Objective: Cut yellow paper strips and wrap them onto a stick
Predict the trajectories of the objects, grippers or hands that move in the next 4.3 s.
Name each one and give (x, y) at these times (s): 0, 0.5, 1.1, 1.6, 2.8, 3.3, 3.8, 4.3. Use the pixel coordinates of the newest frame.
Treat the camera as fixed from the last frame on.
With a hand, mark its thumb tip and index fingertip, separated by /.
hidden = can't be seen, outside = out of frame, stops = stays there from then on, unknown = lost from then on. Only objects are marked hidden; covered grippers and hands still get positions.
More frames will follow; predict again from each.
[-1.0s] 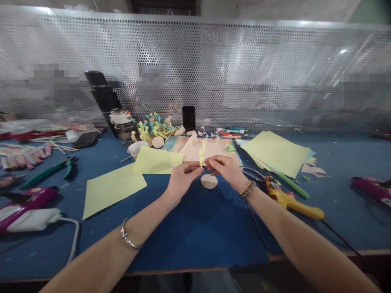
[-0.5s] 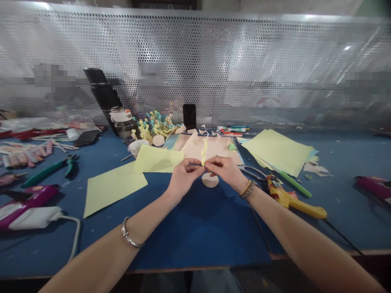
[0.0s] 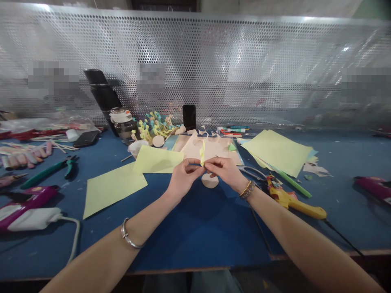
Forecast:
stick wrapped in yellow paper: (203, 153) (204, 155) (203, 155) (205, 157) (207, 160) (208, 161) (210, 164) (210, 164)
left hand: (205, 168)/(200, 163) (206, 170)/(201, 162) (207, 170)/(202, 162) (206, 173)/(203, 163) (209, 174)/(207, 167) (209, 175)/(208, 170) (210, 178)/(209, 173) (210, 178)/(209, 173)
right hand: (205, 166)/(202, 167) (205, 168)/(203, 167) (204, 168)/(201, 168) (205, 166)/(202, 166) (207, 163)/(206, 161) (206, 165)/(208, 163) (209, 160)/(206, 155) (209, 161)/(206, 158)

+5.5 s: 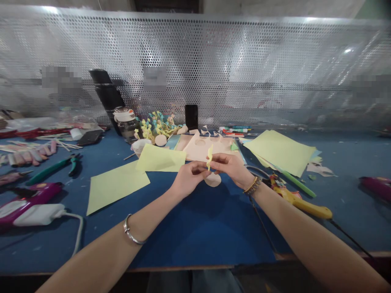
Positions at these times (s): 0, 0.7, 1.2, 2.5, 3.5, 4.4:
left hand: (211, 172)/(210, 168) (211, 176)/(208, 164) (212, 177)/(208, 163) (210, 173)/(205, 159) stops
right hand: (209, 164)/(207, 161) (209, 165)/(208, 164) (209, 166)/(208, 163) (208, 170)/(208, 166) (208, 164)/(208, 164) (208, 167)/(209, 169)

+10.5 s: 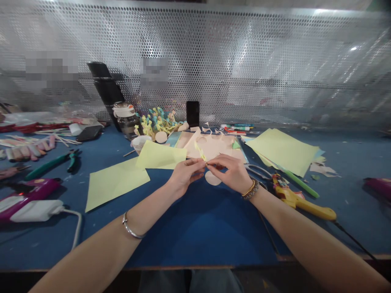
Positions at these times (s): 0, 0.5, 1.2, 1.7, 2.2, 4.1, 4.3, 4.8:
stick wrapped in yellow paper: (200, 152) (201, 152) (201, 153) (201, 153) (200, 152) (202, 152) (200, 150) (222, 168)
yellow hot glue gun: (299, 200) (299, 200) (299, 200) (299, 200) (299, 200) (289, 164) (265, 133) (282, 143)
left hand: (207, 162)/(204, 164) (207, 161)/(205, 163) (207, 162)/(204, 164) (207, 162)/(204, 164) (208, 162)/(206, 165) (208, 157)/(208, 161) (204, 156)/(205, 160) (222, 179)/(221, 181)
right hand: (209, 167)/(207, 166) (209, 166)/(207, 165) (210, 167)/(206, 165) (209, 167)/(206, 165) (208, 166)/(206, 165) (290, 174)/(291, 156) (258, 155)/(262, 138) (272, 144)/(272, 144)

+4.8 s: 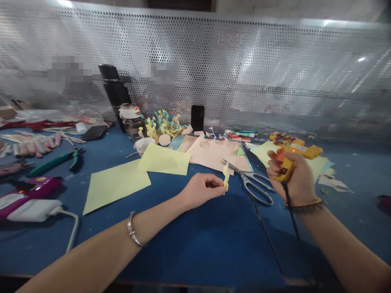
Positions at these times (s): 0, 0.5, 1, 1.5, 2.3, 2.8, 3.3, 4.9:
stick wrapped in yellow paper: (226, 176) (199, 155) (204, 157) (209, 171) stops
yellow hot glue gun: (292, 155) (269, 162) (260, 167) (290, 192) (298, 200) stops
yellow paper sheet: (164, 160) (164, 160) (164, 160) (164, 160) (167, 160) (172, 134) (184, 156) (210, 187)
left hand: (226, 188)/(225, 190) (205, 160)/(203, 163) (209, 167)/(208, 170) (208, 179)/(206, 182) (170, 149)/(170, 149) (168, 127)/(165, 131) (182, 146)/(180, 150) unknown
right hand: (280, 155)/(280, 154) (263, 158)/(260, 160) (246, 168)/(248, 172) (285, 202)/(288, 188) (225, 175)/(222, 169) (223, 177)/(218, 175) (225, 175)/(220, 172) (231, 184)/(231, 188)

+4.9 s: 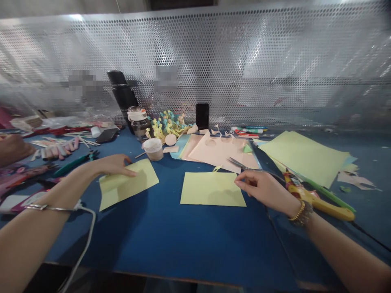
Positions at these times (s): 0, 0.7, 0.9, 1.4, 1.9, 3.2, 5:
yellow paper sheet: hidden (156, 192) (161, 193) (210, 228) (213, 233) (221, 242) (167, 179)
right hand: (237, 182)/(238, 186) (239, 181)/(238, 184) (239, 182)/(237, 183) (235, 197)/(233, 189) (237, 191)/(234, 189) (240, 180)/(238, 182) (239, 186)/(235, 185)

